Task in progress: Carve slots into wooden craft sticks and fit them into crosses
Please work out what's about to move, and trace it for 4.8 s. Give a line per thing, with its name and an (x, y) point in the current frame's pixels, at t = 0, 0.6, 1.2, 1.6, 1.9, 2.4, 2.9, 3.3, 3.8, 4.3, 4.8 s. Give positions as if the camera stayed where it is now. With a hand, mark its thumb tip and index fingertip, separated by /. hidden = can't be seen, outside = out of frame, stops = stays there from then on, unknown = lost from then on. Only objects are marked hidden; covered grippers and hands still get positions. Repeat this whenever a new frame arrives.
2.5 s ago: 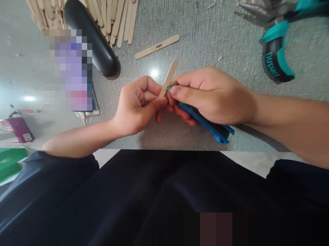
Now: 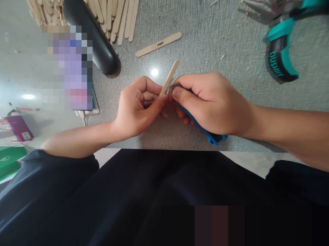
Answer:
blue and black utility knife: (196, 120) (204, 129) (201, 120) (202, 119) (202, 119) (203, 118) (201, 118) (198, 119) (196, 114) (195, 117) (197, 119)
left hand: (185, 94)/(161, 98) (181, 101)/(158, 107) (179, 99)/(159, 103) (181, 97)/(161, 101) (186, 95)/(159, 101) (188, 96)/(159, 99) (189, 101)/(162, 98) (187, 97)/(163, 99) (181, 89)/(161, 94) (179, 91)/(158, 96) (185, 98)/(160, 99)
right hand: (155, 90)/(180, 110) (163, 96)/(184, 113) (162, 93)/(179, 112) (155, 91)/(178, 112) (156, 91)/(178, 111) (158, 85)/(177, 111) (158, 96)/(173, 115) (156, 95)/(177, 114) (163, 88)/(180, 106) (156, 89)/(179, 112) (155, 91)/(179, 112)

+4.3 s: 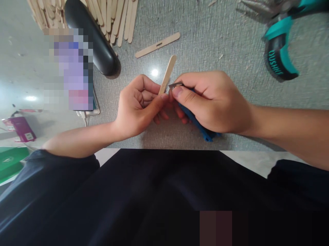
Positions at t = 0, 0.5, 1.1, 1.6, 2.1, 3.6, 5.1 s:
wooden craft stick: (166, 80) (167, 82) (169, 86) (170, 83) (171, 80) (171, 78) (171, 87)
blue and black utility knife: (194, 116) (196, 118) (199, 123) (200, 120) (199, 119) (198, 116) (204, 126)
left hand: (177, 91)/(157, 96) (183, 97)/(159, 99) (178, 100)/(159, 103) (183, 97)/(158, 101) (184, 91)/(158, 98) (181, 94)/(159, 96) (177, 100)/(162, 102)
right hand: (155, 90)/(178, 111) (154, 91)/(178, 111) (164, 94)/(183, 112) (164, 94)/(174, 114) (165, 92)/(176, 110) (162, 92)/(177, 109) (163, 95)/(179, 113)

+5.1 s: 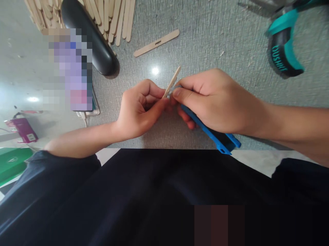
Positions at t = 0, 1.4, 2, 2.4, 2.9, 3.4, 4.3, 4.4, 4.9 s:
wooden craft stick: (170, 86) (171, 88) (170, 88) (153, 86) (148, 83) (155, 79) (163, 80) stops
blue and black utility knife: (205, 126) (195, 119) (204, 92) (195, 105) (199, 87) (197, 86) (195, 113) (195, 113) (200, 118)
left hand: (176, 100)/(162, 101) (179, 103)/(158, 102) (174, 98)/(157, 104) (172, 100)/(165, 98) (163, 85)/(157, 90) (168, 90)/(164, 94) (168, 96)/(169, 101) (168, 96)/(169, 102) (164, 98)/(164, 106)
right hand: (163, 95)/(179, 112) (154, 97)/(179, 116) (160, 80)/(185, 90) (151, 105)/(178, 108) (179, 97)/(176, 89) (179, 93)/(176, 85) (169, 95)/(179, 109) (169, 95)/(179, 108) (172, 93)/(188, 102)

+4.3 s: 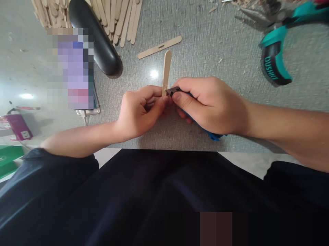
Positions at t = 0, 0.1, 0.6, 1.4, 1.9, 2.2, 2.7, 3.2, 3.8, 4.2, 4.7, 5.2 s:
wooden craft stick: (166, 82) (166, 82) (167, 83) (166, 85) (168, 79) (171, 82) (172, 81) (172, 77) (174, 81) (176, 78) (177, 77) (178, 81)
blue and black utility knife: (194, 115) (194, 115) (199, 120) (202, 123) (197, 121) (197, 123) (201, 123) (197, 117) (200, 118) (204, 116) (198, 116) (195, 120)
left hand: (170, 97)/(169, 103) (170, 97)/(169, 103) (165, 99)/(164, 108) (169, 101)/(165, 116) (174, 97)/(161, 102) (174, 100)/(164, 104) (178, 102)/(163, 106) (179, 95)/(163, 102) (184, 98)/(163, 106) (184, 97)/(161, 103) (185, 96)/(163, 102) (187, 101)/(161, 107)
right hand: (170, 97)/(179, 111) (170, 96)/(179, 110) (172, 95)/(189, 104) (162, 100)/(179, 114) (168, 95)/(179, 110) (173, 96)/(189, 106) (170, 97)/(186, 111) (169, 93)/(179, 109) (170, 96)/(182, 111) (170, 96)/(179, 112) (172, 93)/(179, 110) (169, 97)/(184, 113)

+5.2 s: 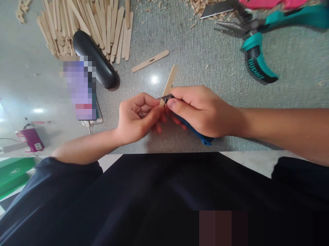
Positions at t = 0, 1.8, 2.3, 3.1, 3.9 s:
wooden craft stick: (167, 90) (166, 94) (157, 79) (166, 97) (144, 78)
blue and black utility knife: (188, 123) (227, 61) (181, 92) (199, 79) (174, 53)
left hand: (175, 107)/(157, 113) (163, 106)/(162, 99) (166, 89)/(154, 98) (162, 96)/(156, 113) (143, 83)/(142, 94)
right hand: (163, 104)/(177, 117) (179, 81)/(172, 54) (163, 100)/(168, 90) (177, 83)/(179, 82) (160, 63)/(158, 54)

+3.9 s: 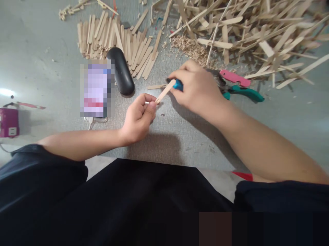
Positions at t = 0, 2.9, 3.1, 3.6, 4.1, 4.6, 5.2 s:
wooden craft stick: (162, 95) (168, 104) (165, 117) (164, 120) stops
blue and black utility knife: (180, 85) hidden (210, 113) (190, 124) stops
left hand: (164, 99)/(154, 106) (158, 109)/(157, 111) (160, 118)/(158, 119) (158, 122)/(156, 122) (160, 121)/(157, 124) (159, 123)/(157, 125) (157, 123)/(156, 124)

